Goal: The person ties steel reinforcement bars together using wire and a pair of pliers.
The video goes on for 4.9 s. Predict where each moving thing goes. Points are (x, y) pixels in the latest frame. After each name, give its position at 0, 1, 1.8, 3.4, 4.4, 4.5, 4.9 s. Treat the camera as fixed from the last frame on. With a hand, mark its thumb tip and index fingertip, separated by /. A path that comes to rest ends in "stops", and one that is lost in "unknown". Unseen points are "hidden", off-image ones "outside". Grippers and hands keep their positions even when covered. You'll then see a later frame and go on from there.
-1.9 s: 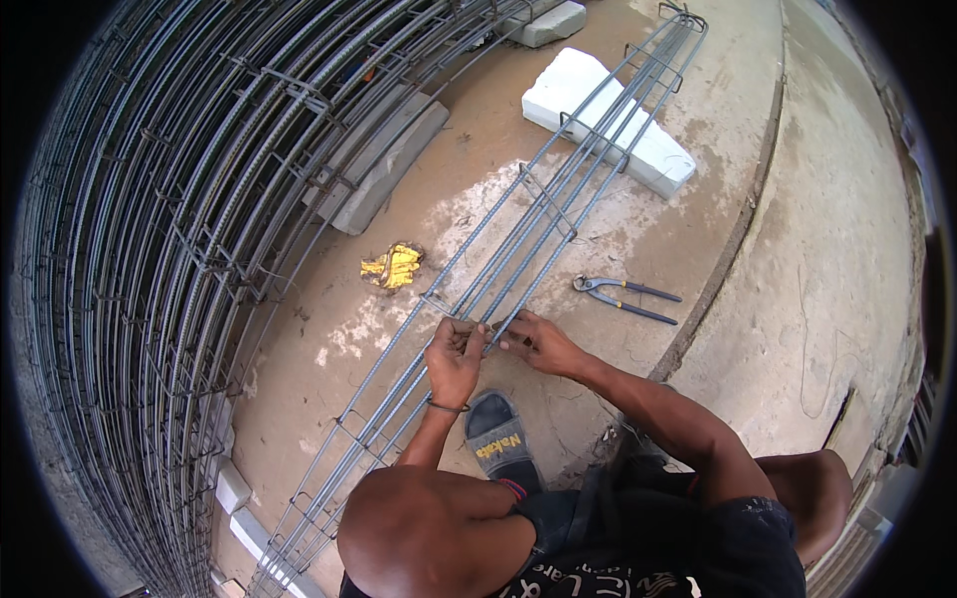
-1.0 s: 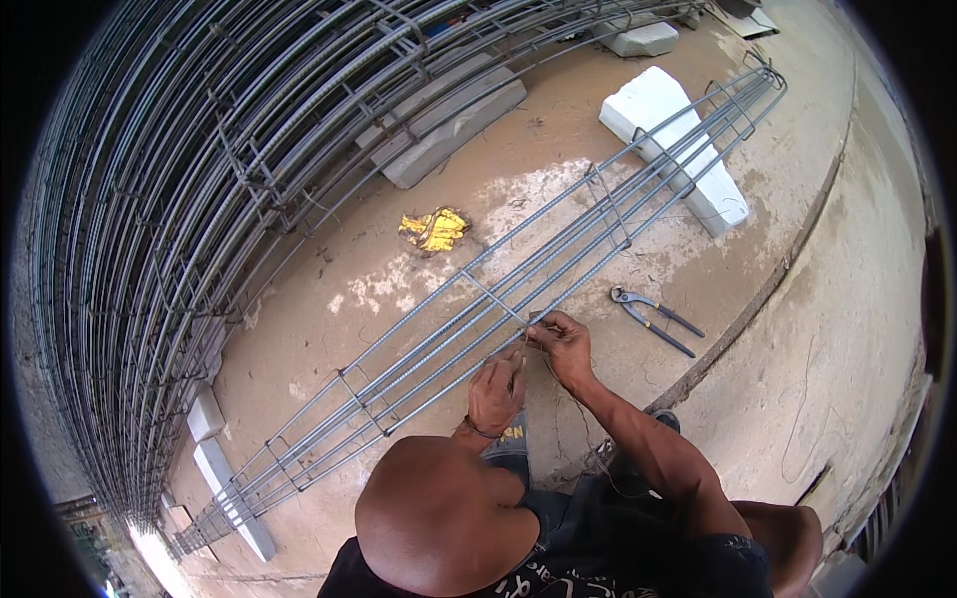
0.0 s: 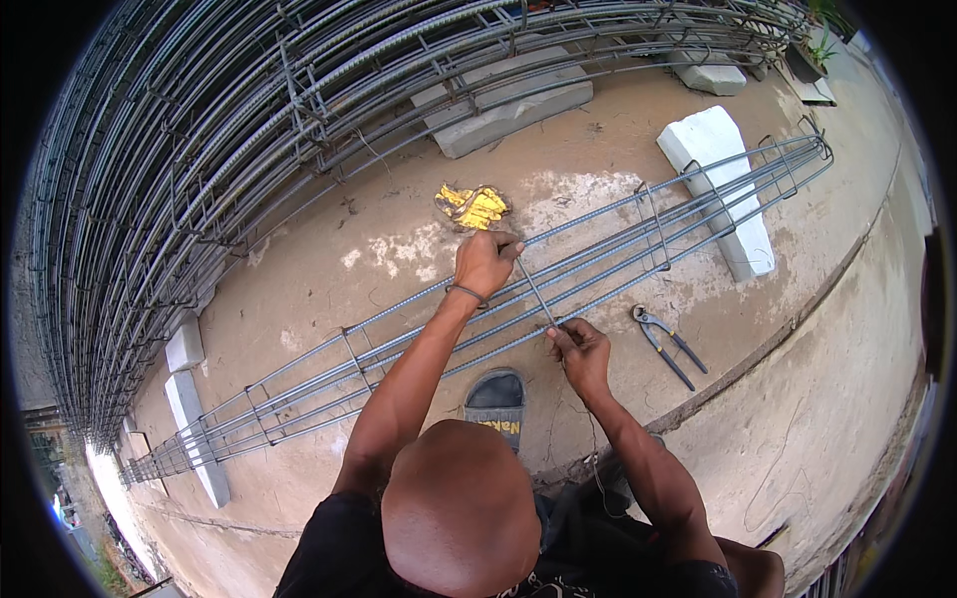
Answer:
thin tie wire: (571, 359) (571, 355) (571, 344) (560, 340) (558, 349) stops
left hand: (518, 245)/(510, 241) (547, 338)/(543, 328) (542, 340)/(541, 330) (533, 323)/(532, 316) (528, 326)/(534, 312) (534, 327)/(537, 317) (538, 324)/(537, 316)

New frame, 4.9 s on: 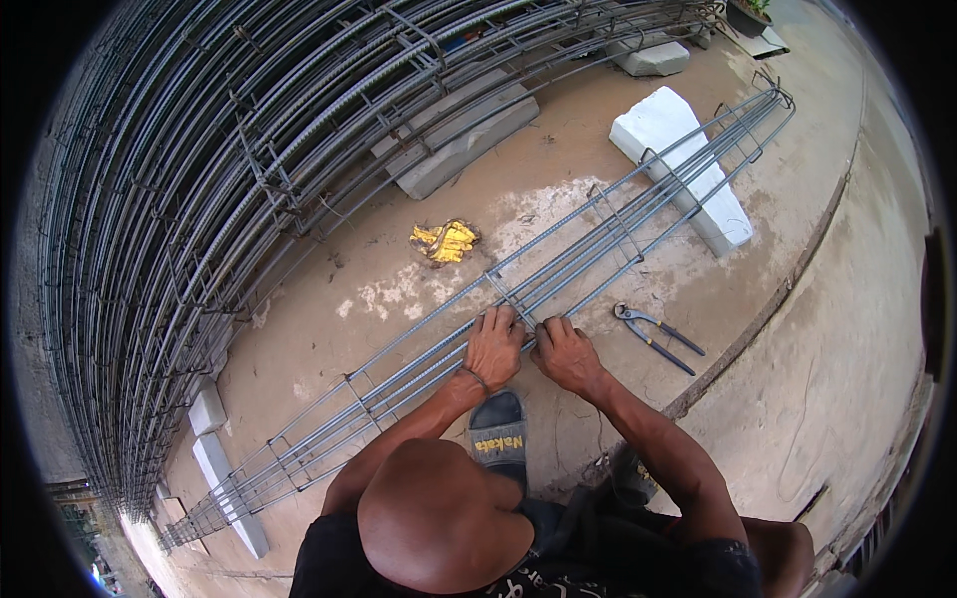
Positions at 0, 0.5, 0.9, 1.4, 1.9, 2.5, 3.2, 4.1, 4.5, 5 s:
thin tie wire: (549, 362) (544, 361) (541, 351) (554, 352) (556, 366) (561, 369) (566, 387) (577, 374) (551, 373) (564, 392)
left hand: (523, 340)/(521, 332) (503, 336)/(513, 327) (523, 352)/(523, 341) (541, 352)/(539, 353) (549, 365)/(548, 357) (551, 356)/(557, 360) (552, 361)/(549, 374) (579, 379)/(578, 380) (518, 363)/(531, 360) (551, 347)/(551, 351)
right hand: (538, 349)/(543, 331) (536, 354)/(540, 333) (539, 352)/(542, 332) (562, 344)/(568, 319) (567, 374)/(562, 367) (573, 379)/(570, 371) (571, 344)/(562, 354) (567, 338)/(569, 349) (539, 356)/(546, 355) (625, 357)/(629, 322)

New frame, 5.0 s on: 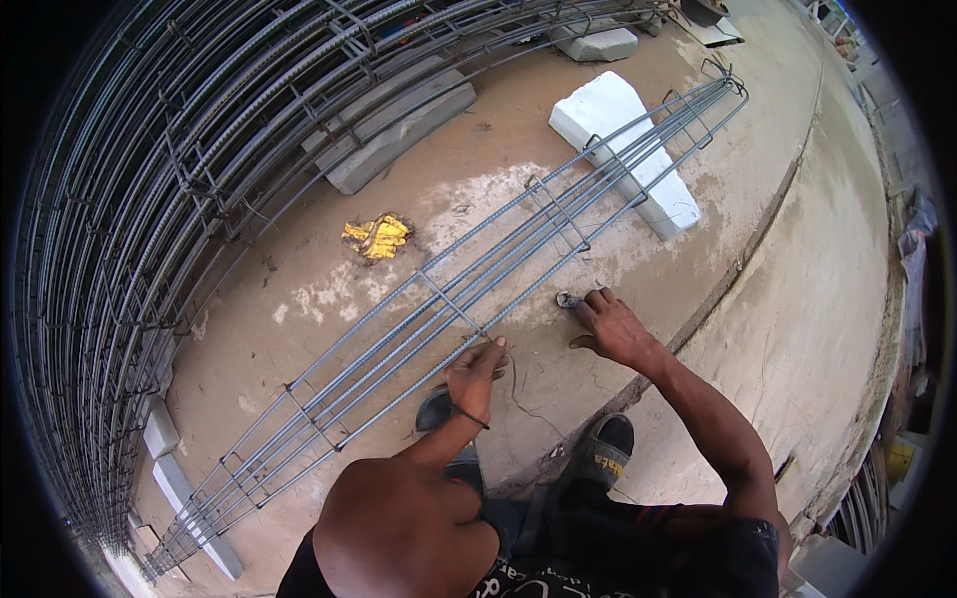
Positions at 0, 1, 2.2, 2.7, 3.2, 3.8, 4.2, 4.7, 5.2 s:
pliers with dark blue handles: (589, 315) (531, 389) (536, 380) (533, 391) (549, 333) (551, 319) (555, 330) (545, 378) (532, 377)
thin tie wire: (514, 386) (506, 393) (516, 387) (515, 397) (534, 364) (591, 318) (595, 331) hidden hidden
left hand: (498, 341)/(498, 345) (494, 358)/(502, 350) (528, 330)/(526, 355) (524, 340)/(518, 363) (541, 356)/(547, 359) (475, 277)/(464, 234) (483, 290)/(465, 253) (529, 326)/(531, 343) (535, 336)/(543, 344)
right hand: (576, 347)/(579, 312) (573, 411)/(527, 396) (553, 410)/(559, 377) (534, 416)/(534, 427) (594, 331)/(590, 313) (597, 315)/(585, 294) (600, 331)/(590, 308) (568, 410)/(591, 376) (555, 421)/(555, 420)

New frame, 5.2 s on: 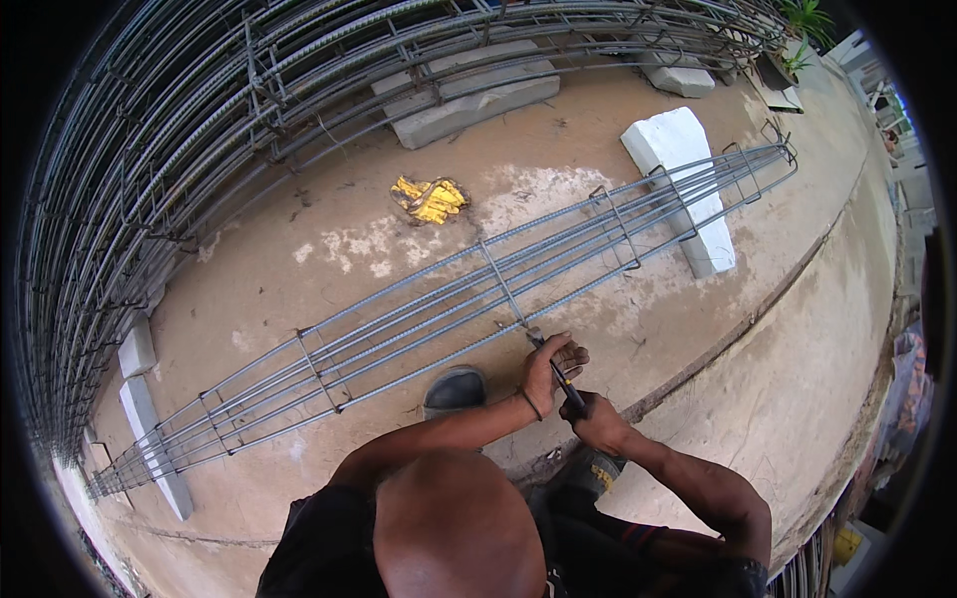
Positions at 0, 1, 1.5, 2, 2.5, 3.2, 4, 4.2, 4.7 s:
pliers with dark blue handles: (561, 375) (567, 373) (547, 388) (578, 364) (623, 338) (618, 342) (631, 330) (647, 335) (635, 313)
thin tie wire: hidden hidden hidden (602, 382) (622, 362) (632, 351) (646, 347) (681, 370) (666, 357)
left hand: (564, 335)/(569, 345) (563, 338)/(569, 345) (564, 344)/(568, 353) (565, 345)/(573, 352) (474, 250)/(469, 238) (486, 242)/(487, 234) (482, 236)/(479, 221) (557, 279)/(551, 248) (646, 318)/(656, 319)
right hand: (561, 423)/(561, 422) (578, 413)/(597, 391) (543, 445)/(564, 406) (603, 379)/(601, 394) (607, 363)/(623, 349) (619, 342)/(632, 351) (635, 344)/(647, 344) (685, 355)/(683, 365) (657, 370)/(675, 332)

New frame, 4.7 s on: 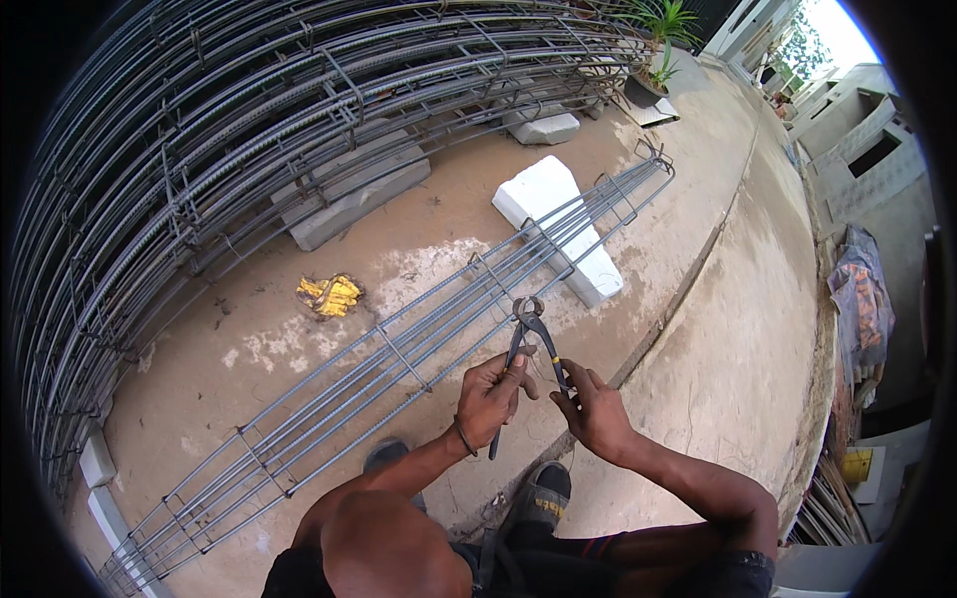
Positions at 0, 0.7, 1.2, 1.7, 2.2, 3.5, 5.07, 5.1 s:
pliers with dark blue handles: (531, 356) (507, 355) (557, 411) stops
thin tie wire: (561, 386) (544, 368) (549, 339) (527, 363) (521, 403) (486, 346) (487, 363) (486, 362)
left hand: (524, 358)/(539, 356) (519, 351)/(522, 327) (520, 355)/(519, 326) (461, 308)/(491, 320) (491, 363)/(506, 373) (410, 399)/(400, 375) (398, 350)/(415, 343) (398, 349)/(414, 343)
right hand: (556, 399)/(562, 362) (543, 385)/(538, 370) (577, 362)/(573, 352) (558, 384)/(556, 390) (554, 455)/(540, 425) (481, 347)/(473, 343) (436, 347)/(438, 345) (433, 347)/(436, 344)

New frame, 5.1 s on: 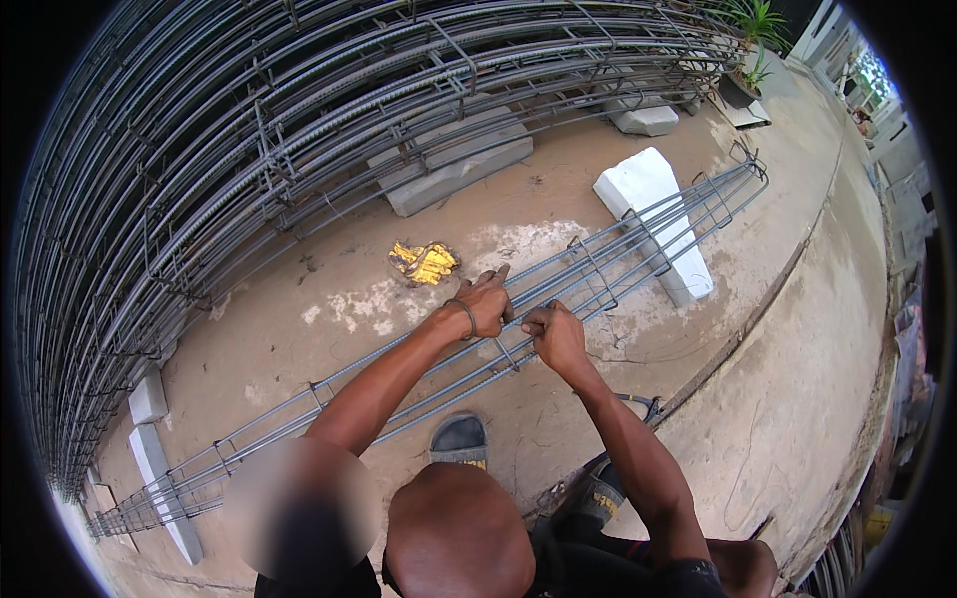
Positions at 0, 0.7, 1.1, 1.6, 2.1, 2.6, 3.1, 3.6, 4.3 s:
thin tie wire: (576, 348) (595, 320) (593, 321) (565, 340) (512, 344) (494, 340) (491, 348) (475, 334) (470, 325)
left hand: (490, 324)/(506, 320) (489, 334)/(496, 321) (502, 321)/(497, 315) (504, 322)/(498, 313) (474, 315)/(471, 315) (472, 334)/(472, 332) (464, 367)/(471, 347) (465, 355)/(458, 337) (451, 341)/(458, 316)
right hand: (526, 326)/(529, 324) (552, 315)/(554, 314) (544, 320)/(544, 319) (528, 332)/(532, 327) (490, 347)/(506, 343) (488, 337)/(503, 342) (498, 347)/(506, 341) (484, 342)/(485, 336) (479, 349)/(484, 343)

